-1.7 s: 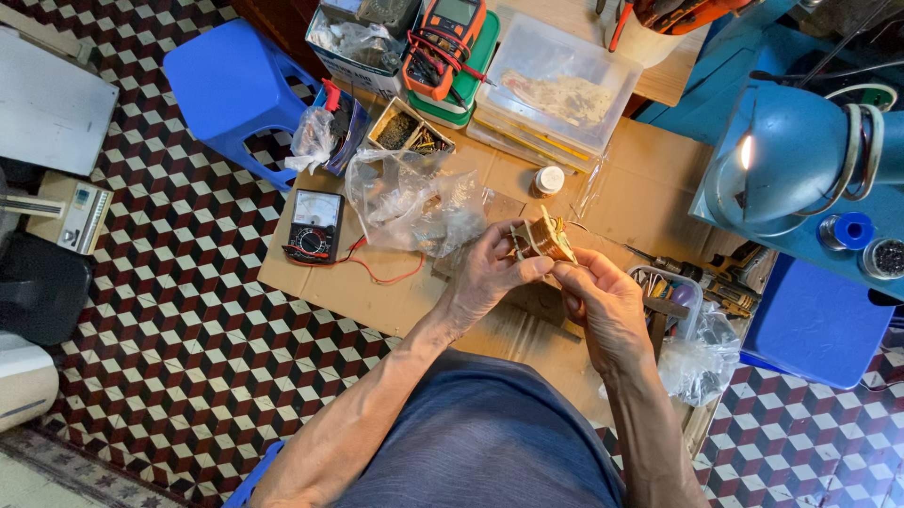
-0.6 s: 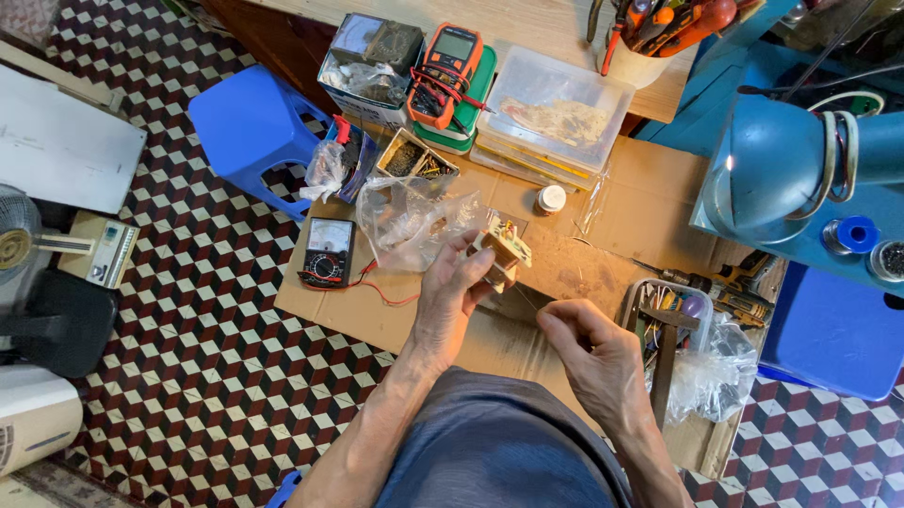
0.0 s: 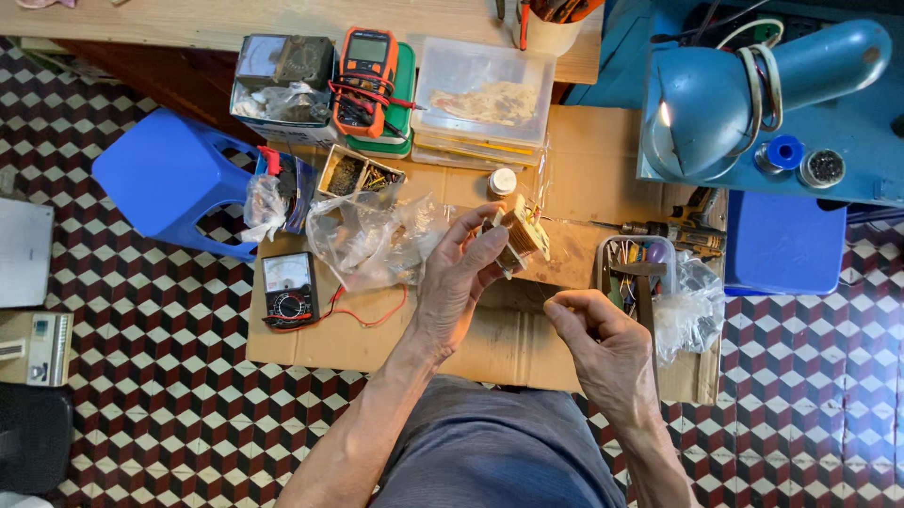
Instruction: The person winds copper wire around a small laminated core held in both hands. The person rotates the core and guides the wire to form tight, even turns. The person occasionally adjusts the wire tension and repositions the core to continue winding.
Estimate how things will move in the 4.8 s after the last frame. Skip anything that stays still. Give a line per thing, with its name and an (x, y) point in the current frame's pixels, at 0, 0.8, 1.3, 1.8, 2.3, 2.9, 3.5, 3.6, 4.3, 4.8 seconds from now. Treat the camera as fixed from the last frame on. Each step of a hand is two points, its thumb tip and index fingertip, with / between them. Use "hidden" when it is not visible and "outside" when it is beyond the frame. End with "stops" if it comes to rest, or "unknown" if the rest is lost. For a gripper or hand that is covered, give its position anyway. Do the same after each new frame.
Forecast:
small transformer bobbin wound with copper wire: (518, 236) (545, 280) (545, 298) (535, 271) (531, 245) (526, 228) (536, 230) (542, 234) (525, 275) (533, 311)
left hand: (493, 233)/(498, 209) (515, 269)/(529, 238) (535, 306)/(525, 256) (532, 280)/(513, 230) (526, 266)/(499, 213) (510, 235)/(493, 198) (523, 237)/(502, 202) (526, 242)/(507, 205) (492, 274)/(498, 238) (523, 342)/(514, 270)
right hand: (553, 309)/(551, 304) (572, 277)/(563, 271) (560, 232)/(563, 221) (563, 275)/(567, 265) (569, 302)/(574, 293) (557, 292)/(560, 285) (558, 279)/(558, 273) (557, 276)/(554, 268) (546, 241)/(540, 236) (555, 246)/(552, 244)

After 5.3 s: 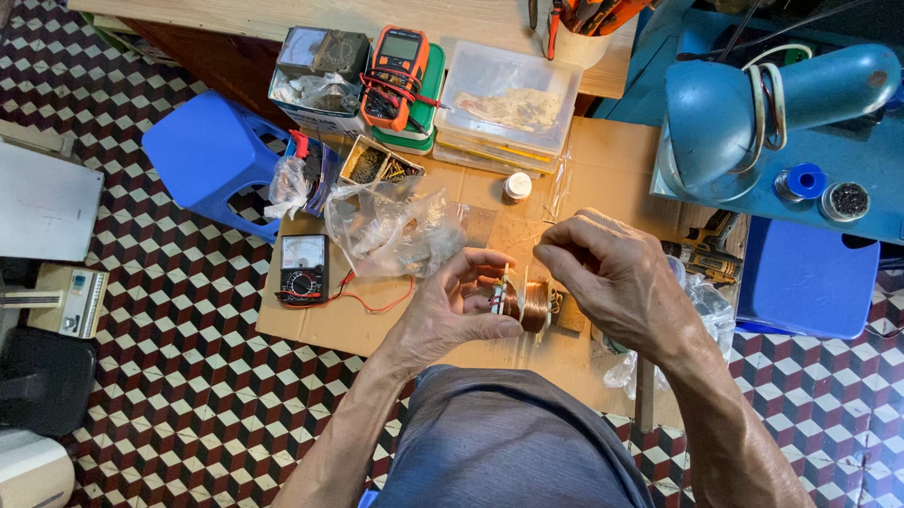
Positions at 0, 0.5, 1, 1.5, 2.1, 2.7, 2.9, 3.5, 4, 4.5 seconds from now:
small transformer bobbin wound with copper wire: (527, 303) (526, 280) (516, 243) (515, 243) (520, 244) (519, 247) (520, 246) (531, 308) (528, 291) (521, 249)
left hand: (515, 331)/(508, 261) (519, 309)/(506, 248) (491, 221)/(512, 233) (494, 228)/(499, 231) (495, 233)/(495, 229) (492, 233)/(493, 227) (486, 237)/(493, 224) (517, 321)/(513, 268) (519, 310)/(506, 257) (507, 250)/(496, 218)
right hand: (543, 255)/(547, 248) (544, 288)/(547, 278) (542, 255)/(540, 245) (540, 274)/(535, 262) (543, 287)/(542, 277) (540, 285)/(540, 273) (538, 280)/(532, 272) (553, 249)/(551, 243) (549, 261)/(548, 253) (541, 302)/(546, 295)

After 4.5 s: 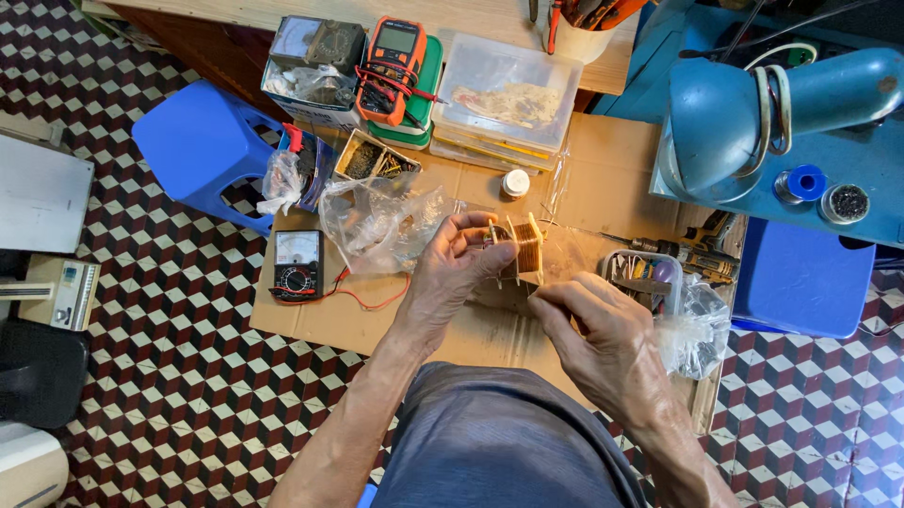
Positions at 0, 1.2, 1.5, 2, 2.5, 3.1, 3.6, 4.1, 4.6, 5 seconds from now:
small transformer bobbin wound with copper wire: (518, 250) (522, 279) (521, 284) (521, 278) (509, 244) (508, 241) (513, 267) (517, 284) (518, 281) (517, 274)
left hand: (504, 251)/(493, 218) (500, 280)/(499, 239) (510, 290)/(498, 245) (512, 284)/(500, 240) (492, 248)/(483, 218) (489, 243)/(481, 212) (491, 268)/(489, 231) (504, 285)/(497, 244) (505, 283)/(495, 243) (505, 274)/(495, 238)
right hand: (537, 305)/(543, 298) (540, 254)/(529, 242) (542, 236)/(541, 229) (538, 253)/(540, 242) (532, 304)/(533, 296) (520, 316)/(521, 307) (524, 263)/(525, 264) (530, 231)/(526, 219) (529, 233)/(525, 221) (537, 248)/(533, 233)

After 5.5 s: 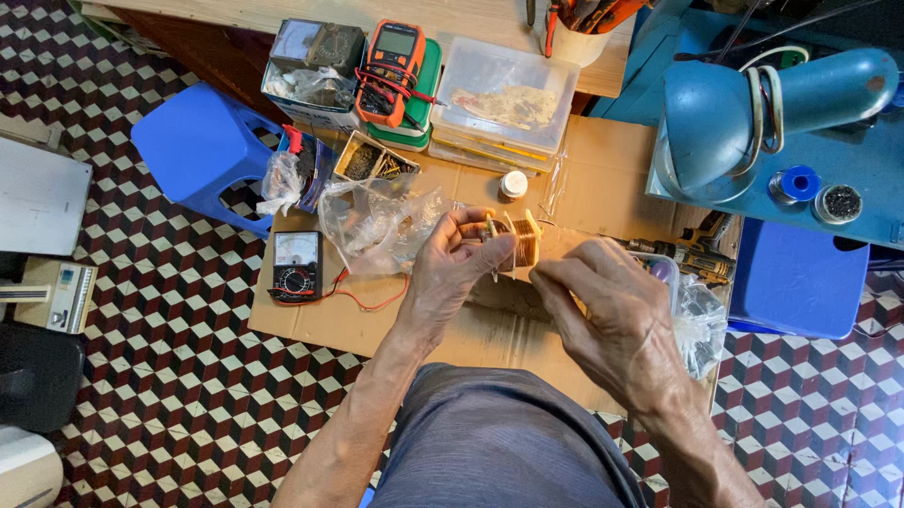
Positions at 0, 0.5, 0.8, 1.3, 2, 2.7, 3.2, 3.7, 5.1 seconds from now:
small transformer bobbin wound with copper wire: (516, 243) (513, 234) (514, 243) (510, 276) (507, 242) (508, 245) (516, 275) (511, 250) (526, 279)
left hand: (505, 242)/(491, 210) (495, 232)/(486, 208) (496, 241)/(489, 208) (500, 275)/(491, 241) (491, 238)/(483, 214) (491, 239)/(485, 214) (507, 267)/(496, 241) (495, 242)/(489, 220) (517, 271)/(503, 245)
right hand: (541, 287)/(542, 270) (523, 307)/(525, 296) (523, 292)/(519, 282) (531, 238)/(526, 227) (527, 302)/(523, 288) (519, 304)/(515, 292) (541, 232)/(537, 222) (524, 311)/(523, 301) (545, 228)/(544, 220)

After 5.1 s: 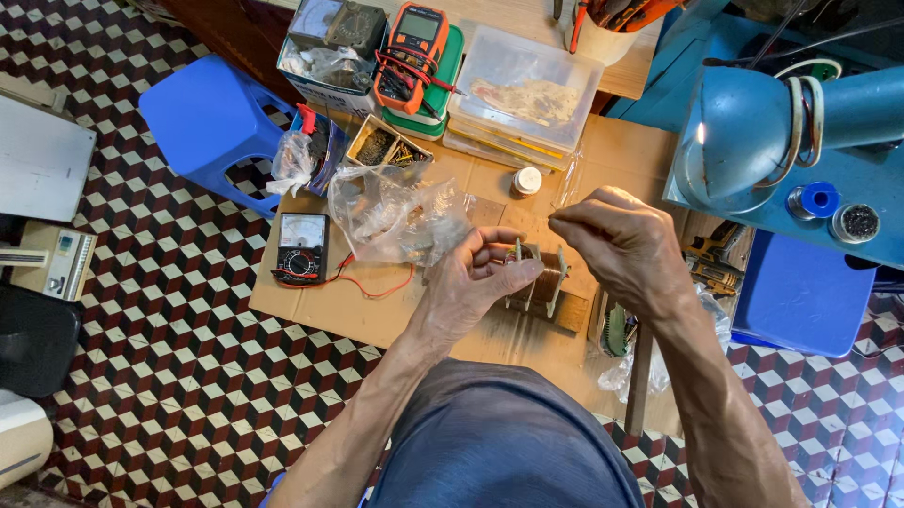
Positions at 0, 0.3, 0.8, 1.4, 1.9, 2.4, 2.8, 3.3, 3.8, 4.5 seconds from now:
small transformer bobbin wound with copper wire: (538, 278) (533, 263) (532, 250) (536, 279) (532, 254) (531, 257) (533, 278) (526, 250) (538, 283) (531, 260)
left hand: (530, 270)/(516, 242) (526, 253)/(515, 230) (521, 238)/(509, 220) (523, 267)/(516, 243) (524, 241)/(512, 222) (521, 242)/(511, 223) (526, 266)/(514, 243) (517, 237)/(503, 218) (530, 273)/(520, 245) (520, 249)/(510, 226)
right hand: (561, 228)/(560, 219) (566, 269)/(567, 257) (536, 306)/(537, 296) (551, 243)/(541, 236) (552, 279)/(552, 268) (535, 284)/(533, 278) (559, 229)/(555, 219) (544, 309)/(547, 296) (564, 230)/(559, 222) (537, 291)/(541, 290)

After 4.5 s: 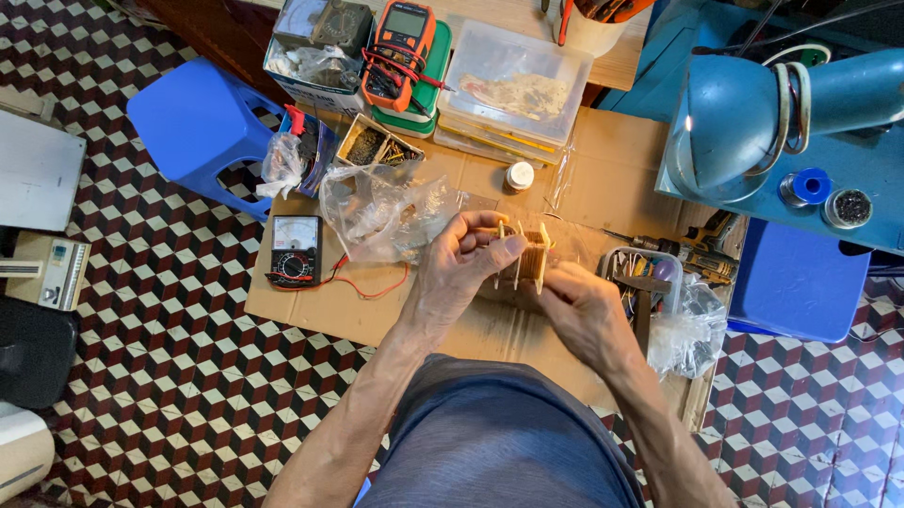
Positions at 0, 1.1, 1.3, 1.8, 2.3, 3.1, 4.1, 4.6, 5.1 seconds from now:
small transformer bobbin wound with copper wire: (524, 255) (529, 251) (538, 271) (528, 252) (521, 248) (515, 249) (521, 250) (520, 243) (517, 233)
left hand: (513, 245)/(503, 222) (517, 235)/(510, 216) (527, 261)/(518, 236) (518, 234)/(507, 222) (512, 232)/(500, 219) (483, 222)/(516, 229) (539, 273)/(519, 234) (535, 259)/(514, 229) (519, 237)/(508, 218)
right hand: (532, 286)/(536, 285) (539, 283)/(539, 280) (554, 230)/(546, 222) (543, 302)/(543, 290) (535, 314)/(536, 304) (545, 282)/(546, 267) (568, 283)/(569, 278) (559, 278)/(555, 272) (551, 279)/(547, 277)

